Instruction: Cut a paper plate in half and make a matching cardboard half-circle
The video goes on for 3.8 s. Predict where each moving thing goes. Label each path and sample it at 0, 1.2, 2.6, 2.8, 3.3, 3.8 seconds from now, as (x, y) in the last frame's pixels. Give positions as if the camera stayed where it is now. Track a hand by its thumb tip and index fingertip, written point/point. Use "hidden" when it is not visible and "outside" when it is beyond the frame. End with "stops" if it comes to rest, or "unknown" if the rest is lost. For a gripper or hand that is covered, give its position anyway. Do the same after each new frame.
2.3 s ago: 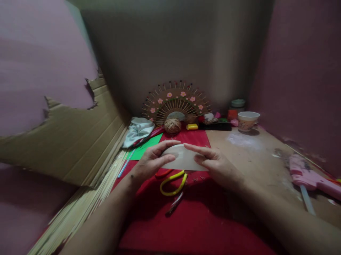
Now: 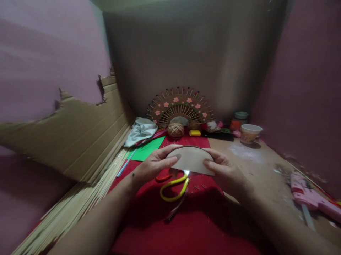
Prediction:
left hand: (178, 158)/(185, 148) (181, 158)/(184, 142) (182, 161)/(185, 149) (181, 161)/(184, 158) (179, 164)/(181, 159) (179, 155)/(180, 152)
right hand: (205, 161)/(198, 150) (202, 161)/(194, 151) (201, 170)/(197, 143) (200, 167)/(195, 158) (200, 165)/(195, 162) (200, 161)/(194, 153)

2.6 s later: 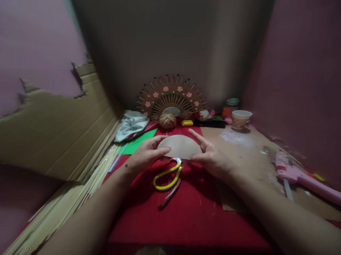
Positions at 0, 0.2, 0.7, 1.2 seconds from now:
left hand: (172, 151)/(174, 139) (171, 151)/(173, 148) (168, 154)/(170, 149) (169, 146)/(170, 143)
right hand: (191, 159)/(186, 133) (190, 155)/(184, 147) (190, 153)/(184, 150) (190, 150)/(185, 142)

